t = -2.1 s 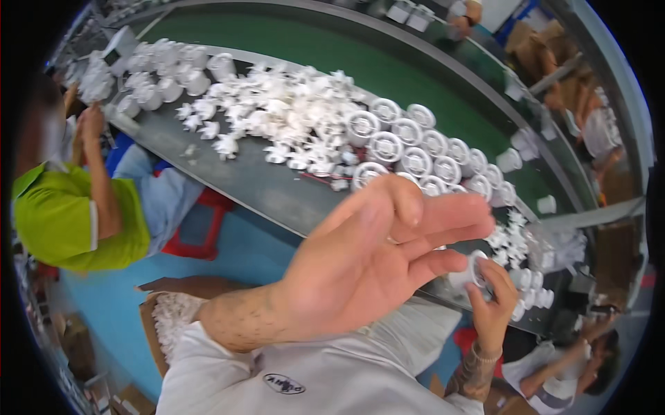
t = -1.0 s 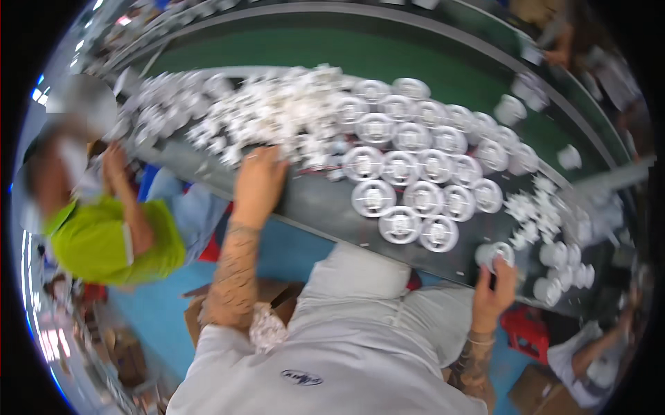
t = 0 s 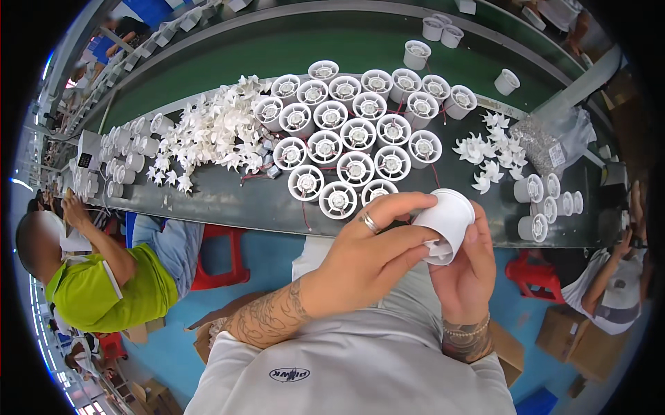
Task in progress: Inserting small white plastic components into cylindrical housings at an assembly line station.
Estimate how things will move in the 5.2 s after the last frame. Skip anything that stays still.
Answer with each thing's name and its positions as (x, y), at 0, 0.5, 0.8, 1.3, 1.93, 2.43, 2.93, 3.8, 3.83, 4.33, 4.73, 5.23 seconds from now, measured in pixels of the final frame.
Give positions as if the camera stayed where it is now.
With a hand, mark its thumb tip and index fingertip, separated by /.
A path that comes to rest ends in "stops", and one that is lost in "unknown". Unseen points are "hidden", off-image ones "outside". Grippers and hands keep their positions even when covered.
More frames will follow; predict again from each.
white cylindrical fan housing: (444, 225) (444, 239) (441, 248) (451, 254) (557, 252) (584, 212) stops
white cylindrical fan housing: (529, 189) (529, 189) (529, 189) (529, 189) (529, 189) (529, 189) (537, 192) (543, 198) (544, 198) stops
white cylindrical fan housing: (533, 227) (533, 227) (533, 227) (533, 227) (533, 227) (533, 227) (555, 213) (560, 213) stops
white cylindrical fan housing: (417, 54) (417, 54) (417, 54) (417, 54) (417, 54) (417, 54) (417, 54) (348, 39) (333, 45) (375, 33) (434, 209) (416, 188)
white cylindrical fan housing: (506, 82) (506, 82) (506, 82) (506, 82) (506, 82) (506, 82) (506, 82) (506, 82) (446, 51) (502, 142) (469, 184) (452, 170)
left hand: (413, 251)/(429, 238) (413, 264)/(418, 250) (413, 267)/(399, 265) (428, 280)/(413, 256) (444, 287)/(454, 273) (468, 257)/(481, 232) (522, 233)/(530, 193) (335, 43)/(336, 18) (336, 47)/(339, 22) (362, 48)/(383, 21) (413, 230)/(445, 214) (423, 259)/(445, 250)
right hand: (477, 228)/(460, 200) (481, 241)/(460, 215) (469, 257)/(465, 230) (481, 247)/(467, 230) (559, 257)/(562, 256) (519, 230)/(544, 217) (541, 215)/(561, 206) (482, 82)/(484, 59) (463, 76)/(464, 54) (467, 159)/(476, 120) (452, 222)/(467, 181) (507, 201)/(521, 174)

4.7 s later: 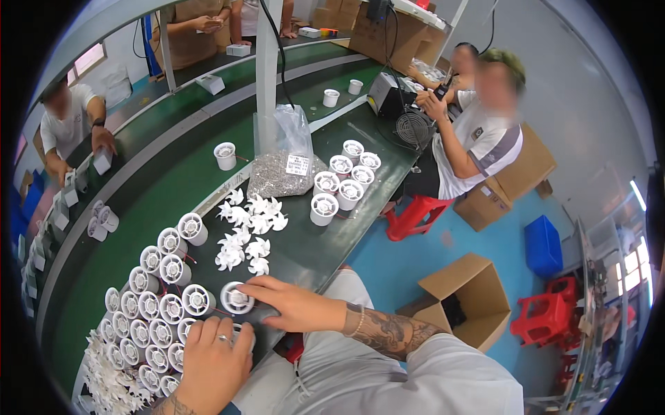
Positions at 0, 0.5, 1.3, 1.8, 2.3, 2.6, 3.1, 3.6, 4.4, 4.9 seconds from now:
white cylindrical fan housing: (238, 338) (219, 334) stops
white cylindrical fan housing: (226, 156) (226, 156) (208, 242) (197, 273) stops
left hand: (246, 360)/(247, 333) (268, 372)/(270, 357) (282, 366)/(280, 358) (281, 365)/(279, 358) (320, 376)/(322, 374) (295, 345)/(301, 348) (323, 367)/(320, 362) (361, 303)/(359, 282) (393, 314)/(398, 297) (328, 339)/(329, 329)
right hand: (268, 320)/(241, 289) (282, 262)/(268, 234) (210, 251)/(195, 220) (221, 257)/(213, 242) (303, 269)/(304, 270) (298, 273)/(301, 276) (300, 280)/(302, 279) (296, 273)/(302, 275) (295, 273)/(299, 275) (307, 276)/(310, 280)

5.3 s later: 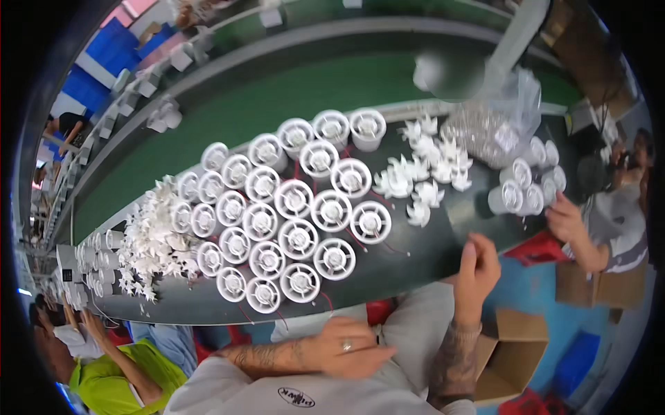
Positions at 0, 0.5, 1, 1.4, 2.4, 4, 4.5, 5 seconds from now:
white cylindrical fan housing: (427, 73) (427, 73) (398, 79) (393, 72) (432, 244) (423, 227) stops
white plastic impeller: hidden hidden hidden hidden (333, 311) (190, 257) hidden hidden
left hand: (374, 346)/(389, 341) (194, 308)/(184, 299) (176, 284)/(167, 276) (172, 288)/(165, 283) (331, 313)/(332, 304) (197, 243)/(204, 214) unknown
right hand: (461, 247)/(461, 244) (430, 191)/(433, 179) (396, 88)/(395, 77) (384, 78)/(384, 74) (417, 257)/(428, 250) (574, 302)/(583, 264) unknown

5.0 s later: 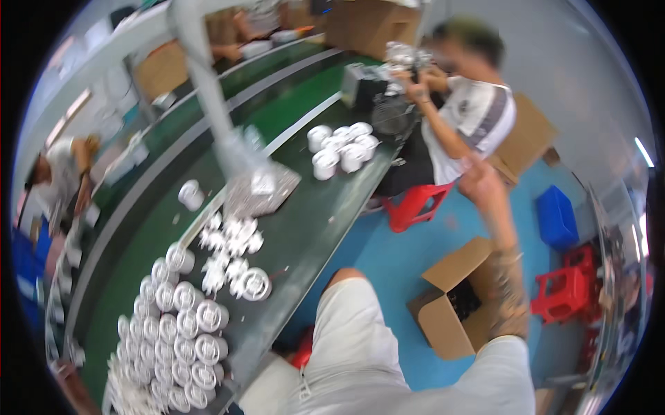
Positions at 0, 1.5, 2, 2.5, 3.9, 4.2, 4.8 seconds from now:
white cylindrical fan housing: (191, 195) (182, 238) (191, 246) stops
white cylindrical fan housing: hidden (200, 176) (216, 175) (309, 242) (268, 356) (266, 355) (281, 301)
white plastic impeller: hidden outside (214, 407) (234, 414) (271, 375) hidden hidden
left hand: (81, 380)/(77, 373) outside (219, 413)/(210, 405) outside/(231, 409) (270, 377)/(261, 377) (270, 372)/(251, 380) (279, 379)/(257, 369)
right hand: (472, 185)/(461, 161) (217, 234)/(195, 217) (214, 170)/(209, 154) (304, 241)/(310, 228) (285, 336)/(275, 329) (276, 337)/(271, 329) (286, 288)/(290, 276)

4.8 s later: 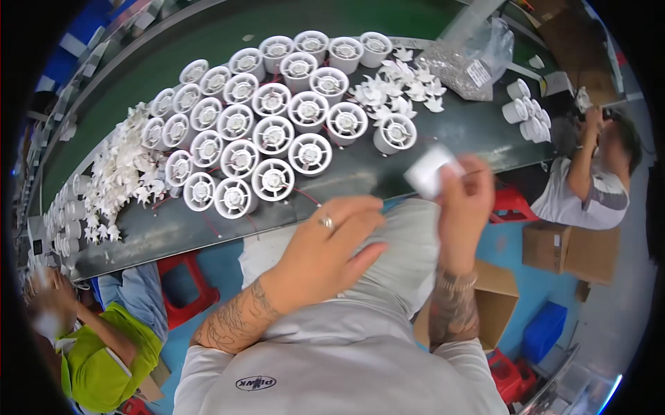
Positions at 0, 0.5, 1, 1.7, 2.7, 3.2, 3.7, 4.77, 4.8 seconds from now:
white cylindrical fan housing: (395, 134) (395, 134) (410, 157) (415, 152) (391, 216) (384, 213) (377, 205) (382, 178) (382, 178)
white cylindrical fan housing: (433, 172) (492, 110) stops
white plastic impeller: hidden (141, 194) (150, 200) (148, 212) (388, 242) (386, 229) hidden hidden hidden
left hand: (379, 249)/(378, 221) (174, 226)/(165, 221) (160, 199)/(150, 198) (150, 217)/(150, 207) (382, 246)/(354, 247) (378, 234)/(360, 219) (381, 239)/(385, 209) (393, 189)/(382, 167) (393, 189)/(382, 168)
right hand: (452, 166)/(457, 160) (435, 142)/(438, 124) (421, 164)/(426, 148) (403, 167)/(424, 149) (442, 201)/(418, 175) (424, 190)/(397, 179) (409, 184)/(390, 177) (403, 171)/(406, 172) (403, 170)/(406, 171)

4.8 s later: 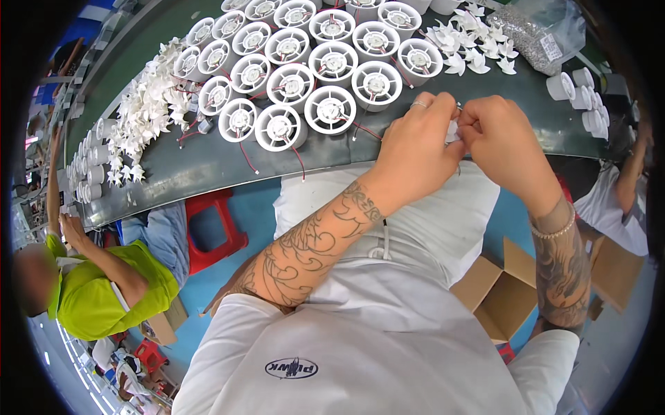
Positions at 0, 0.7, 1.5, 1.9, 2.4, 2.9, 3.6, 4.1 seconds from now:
white cylindrical fan housing: (453, 130) (461, 120) (455, 212) (498, 211) (520, 182) (522, 134) (578, 82) hidden
small metal motor with wires: hidden hidden hidden (423, 217) (290, 160) (210, 132) hidden hidden
left hand: (457, 147)/(448, 121) (477, 128)/(451, 96) (420, 132)/(469, 149) (438, 153)/(452, 183) (275, 153)/(271, 161) (221, 126)/(196, 102) (216, 140)/(199, 124) (225, 138)/(210, 128)
right hand: (470, 128)/(474, 129) (481, 146)/(490, 97) (450, 237)/(482, 178) (468, 249)/(533, 167) (550, 184)/(518, 144) (528, 130)/(529, 115) (582, 87)/(602, 66) unknown

